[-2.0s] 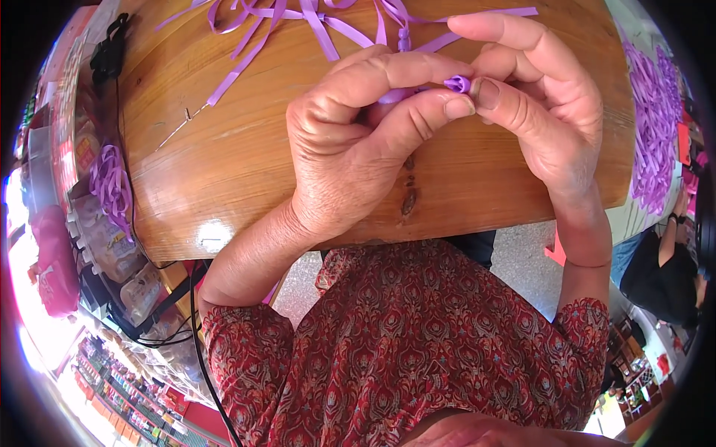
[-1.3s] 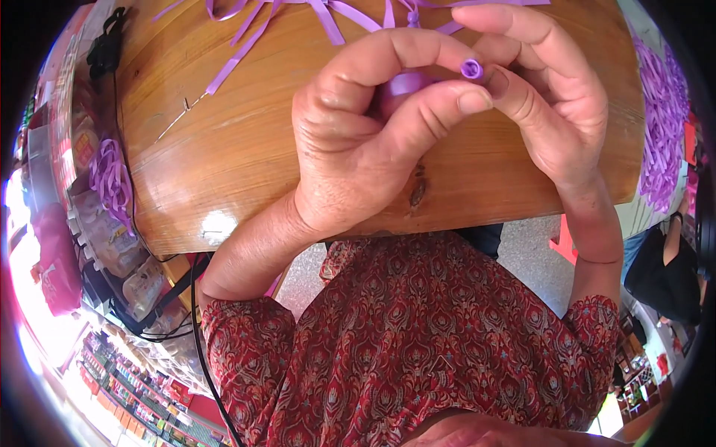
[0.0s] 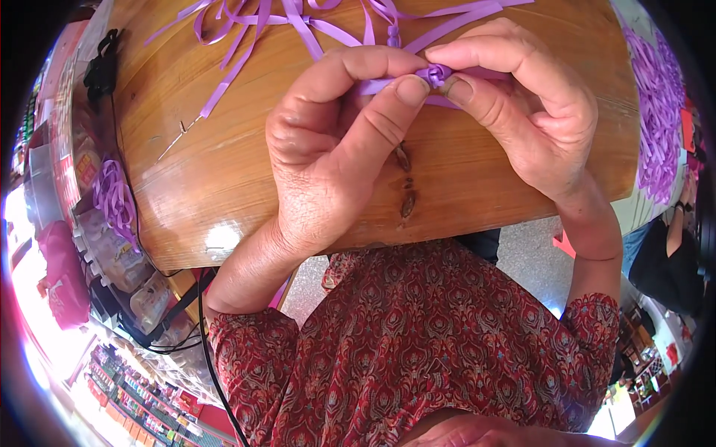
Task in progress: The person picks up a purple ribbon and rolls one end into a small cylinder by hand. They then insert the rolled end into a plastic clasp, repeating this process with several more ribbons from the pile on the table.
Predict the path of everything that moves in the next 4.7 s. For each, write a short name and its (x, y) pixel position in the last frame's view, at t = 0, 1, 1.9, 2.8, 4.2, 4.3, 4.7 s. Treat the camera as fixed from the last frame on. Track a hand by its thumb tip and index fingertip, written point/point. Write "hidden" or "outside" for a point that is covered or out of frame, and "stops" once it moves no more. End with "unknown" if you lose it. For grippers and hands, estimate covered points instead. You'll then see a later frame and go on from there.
purple ribbon with plastic clasp ends: (435, 76) (436, 74) (442, 81) (445, 89) (449, 102) (452, 102) (453, 109)
left hand: (415, 92)/(423, 61) (404, 80)/(412, 68) (409, 86)/(414, 64) (424, 89)/(427, 80) (424, 109)/(427, 79) (425, 115)/(431, 87) (428, 120)/(432, 94)
right hand: (456, 88)/(439, 56) (465, 91)/(455, 60) (465, 95)/(453, 67) (464, 97)/(451, 71) (477, 116)/(468, 85) (477, 116)/(468, 84) (472, 122)/(470, 94)

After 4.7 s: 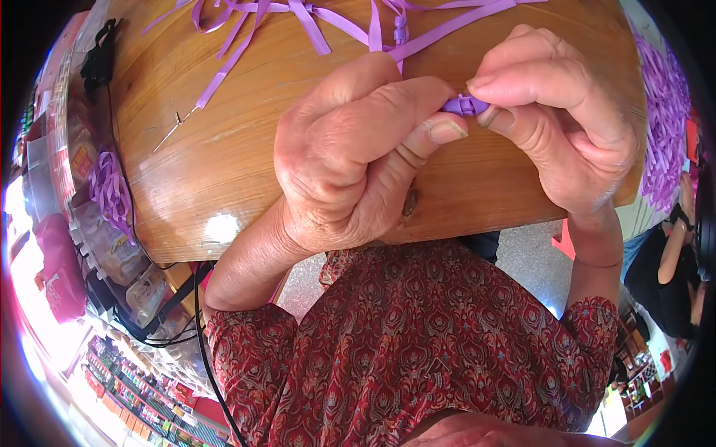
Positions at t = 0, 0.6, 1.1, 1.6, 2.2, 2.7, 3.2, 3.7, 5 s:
purple ribbon with plastic clasp ends: (465, 106) (468, 101) (468, 102) (470, 100) (470, 104) (475, 130) (492, 125) (477, 123) (471, 107)
left hand: (439, 116)/(443, 89) (437, 114)/(445, 92) (444, 124)/(449, 93) (442, 117)/(451, 92) (444, 124)/(448, 93) (462, 149)/(455, 114) (472, 147)/(471, 124) (461, 140)/(455, 122) (452, 128)/(462, 110)
right hand: (485, 122)/(486, 92) (492, 109)/(495, 83) (488, 113)/(485, 85) unknown

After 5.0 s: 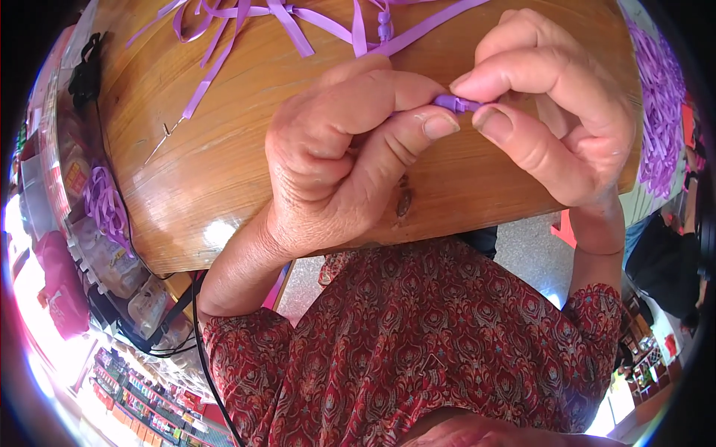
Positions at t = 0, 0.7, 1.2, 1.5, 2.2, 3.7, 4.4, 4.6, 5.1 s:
purple ribbon with plastic clasp ends: (455, 104) (466, 139) (442, 96) (422, 76) (441, 92) (387, 52) (418, 65) (432, 82) (443, 77)
left hand: (437, 126)/(446, 108) (449, 149)/(460, 133) (421, 113)/(436, 99) (406, 96)/(419, 84) (424, 115)/(435, 74) (401, 67)/(413, 29) (392, 63)/(416, 57) (412, 91)/(423, 54) (413, 96)/(425, 65)
right hand: (481, 116)/(471, 90) (498, 133)/(486, 123) (514, 123)/(479, 74) (479, 98)/(454, 49) (463, 97)/(455, 52) (477, 78)/(457, 71) (486, 79)/(456, 47) (473, 92)/(459, 46) (478, 94)/(461, 43)

